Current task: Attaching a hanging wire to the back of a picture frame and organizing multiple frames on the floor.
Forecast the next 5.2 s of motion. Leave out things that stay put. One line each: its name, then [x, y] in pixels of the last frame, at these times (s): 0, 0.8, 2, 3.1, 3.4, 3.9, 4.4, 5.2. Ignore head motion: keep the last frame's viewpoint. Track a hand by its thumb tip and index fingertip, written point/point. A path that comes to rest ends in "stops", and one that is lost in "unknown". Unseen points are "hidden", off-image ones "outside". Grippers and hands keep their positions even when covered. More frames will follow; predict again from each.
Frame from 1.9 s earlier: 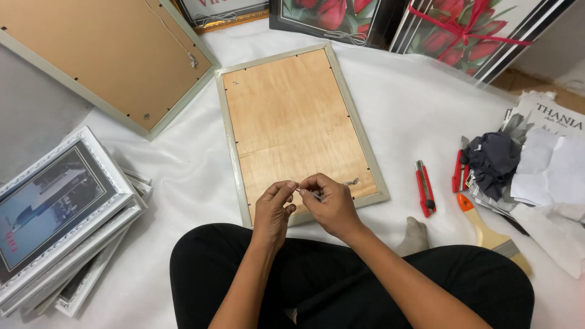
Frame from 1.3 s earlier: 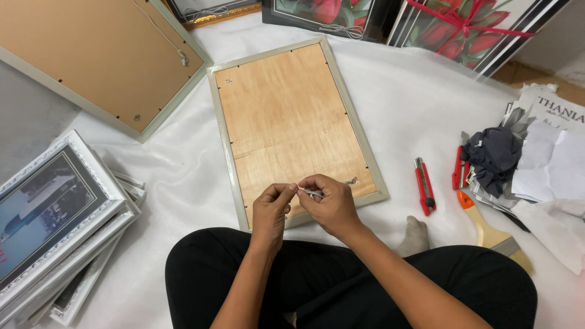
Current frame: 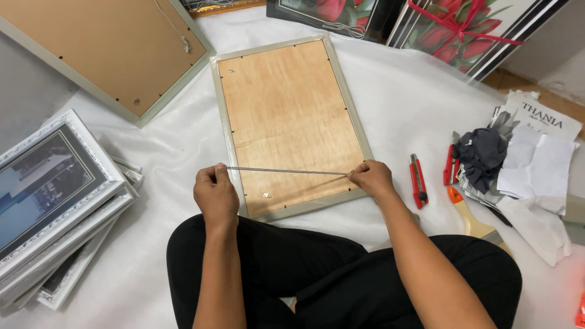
thin gray hanging wire: [286, 171] [289, 172] [292, 190] [328, 208] [281, 204] [278, 186] [316, 183] [314, 192]
left hand: [219, 167]/[224, 170] [224, 165]/[230, 168] [232, 171]/[241, 178] [307, 196]/[303, 200] [277, 194]/[281, 198] [262, 182]/[261, 189] [262, 185]/[264, 184] [255, 209]/[250, 211]
right hand: [350, 180]/[354, 177] [352, 178]/[354, 178] [306, 305]/[309, 306] [320, 226]/[322, 206] [281, 212]/[295, 191] [264, 187]/[264, 186] [268, 188]/[268, 190] [272, 204]/[273, 205]

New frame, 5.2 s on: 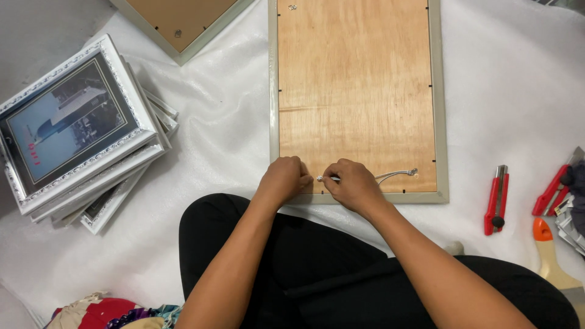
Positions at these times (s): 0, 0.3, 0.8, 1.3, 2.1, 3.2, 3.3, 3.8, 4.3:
thin gray hanging wire: [379, 177] [378, 176] [372, 177] [367, 179] [371, 183] [373, 181] [373, 181] [369, 175] [369, 169]
left hand: [307, 181]/[301, 181] [306, 185]/[297, 180] [304, 177]/[299, 179] [297, 179]/[297, 168] [304, 175]/[308, 171] [305, 168]/[308, 169] [304, 166]/[307, 171] [301, 173]/[297, 174] [303, 184]/[297, 178]
right hand: [327, 180]/[327, 181] [323, 181]/[326, 182] [321, 181]/[322, 181] [316, 181]/[320, 183] [318, 174]/[318, 174] [316, 168]/[315, 168] [313, 167]/[314, 165] [320, 173]/[320, 174] [319, 173]/[322, 174]

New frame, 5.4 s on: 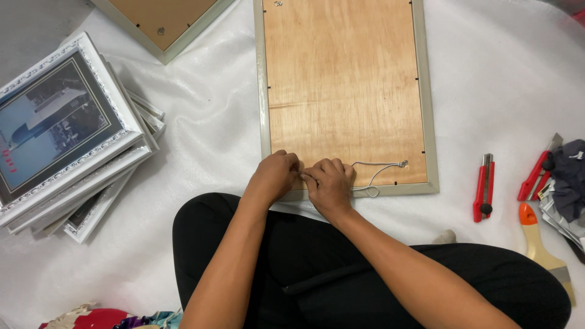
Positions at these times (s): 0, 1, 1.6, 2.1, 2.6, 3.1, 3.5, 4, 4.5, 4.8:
thin gray hanging wire: [361, 164] [360, 163] [358, 163] [358, 163] [358, 165] [357, 164] [357, 164] [356, 163] [358, 166] [350, 171]
left hand: [293, 172]/[297, 169] [290, 173]/[290, 171] [295, 174]/[295, 172] [290, 176]/[289, 173] [294, 175]/[294, 173] [276, 165]/[278, 157] [278, 171]/[283, 162] [280, 172]/[277, 161] [298, 179]/[291, 181] [293, 160]/[292, 164]

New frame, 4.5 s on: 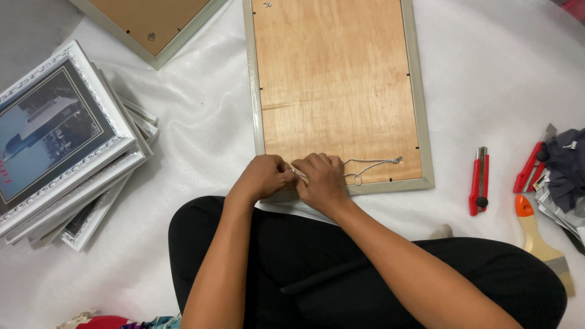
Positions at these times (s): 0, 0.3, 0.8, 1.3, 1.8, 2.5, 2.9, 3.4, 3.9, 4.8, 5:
thin gray hanging wire: [351, 162] [343, 167] [333, 164] [369, 161] [334, 162] [342, 158] [364, 160] [355, 161] [368, 158] [373, 159] [373, 158]
left hand: [292, 177]/[285, 180] [285, 158]/[285, 162] [292, 170]/[293, 164] [295, 169]/[295, 161] [300, 166]/[299, 162] [301, 156]/[300, 159] [292, 154]/[290, 155] [287, 163]/[283, 164] [301, 159]/[305, 157] stops
right hand: [294, 176]/[294, 168] [290, 166]/[287, 169] [318, 180]/[316, 180] [319, 170]/[317, 174] [351, 144]/[347, 138] [400, 159]/[407, 158] [318, 172]/[311, 163] [318, 184]/[302, 164] [310, 156]/[313, 151] [325, 163]/[326, 162] [323, 166]/[323, 160]

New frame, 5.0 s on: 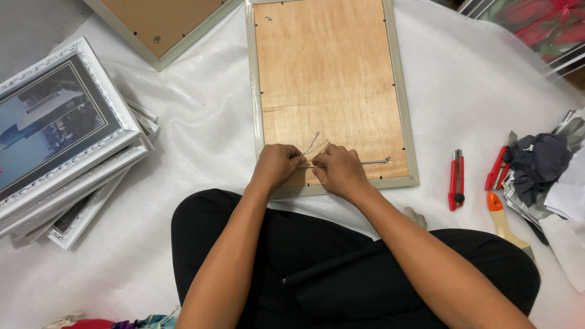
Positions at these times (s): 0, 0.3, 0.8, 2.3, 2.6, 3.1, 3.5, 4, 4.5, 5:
left hand: [299, 160]/[300, 158] [302, 158]/[301, 159] [307, 162]/[307, 160] [307, 172]/[305, 170] [306, 176]/[307, 172] [310, 173]/[308, 172] [307, 174]/[307, 171] [302, 177]/[305, 170] [304, 174]/[304, 170] [308, 170]/[306, 172]
right hand: [316, 170]/[316, 166] [317, 168]/[319, 166] [316, 158]/[316, 160] [324, 175]/[325, 180] [318, 167]/[318, 173] [318, 170]/[316, 167] [316, 172]/[318, 170] stops

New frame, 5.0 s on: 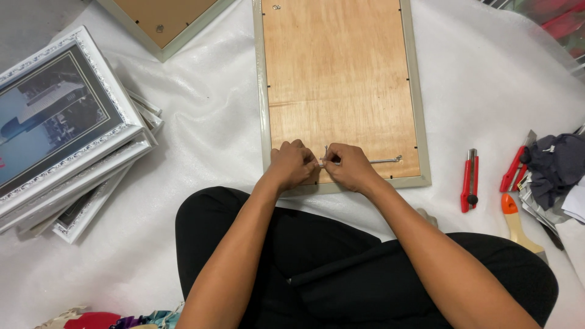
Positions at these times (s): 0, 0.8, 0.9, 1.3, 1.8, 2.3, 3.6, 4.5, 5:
left hand: [314, 164]/[312, 166] [316, 165]/[314, 164] [315, 166]/[314, 165] [314, 167]/[314, 166] [313, 167]/[311, 165] [307, 169]/[307, 166] [313, 171]/[306, 170] [301, 131]/[305, 135] [304, 168]/[307, 167]

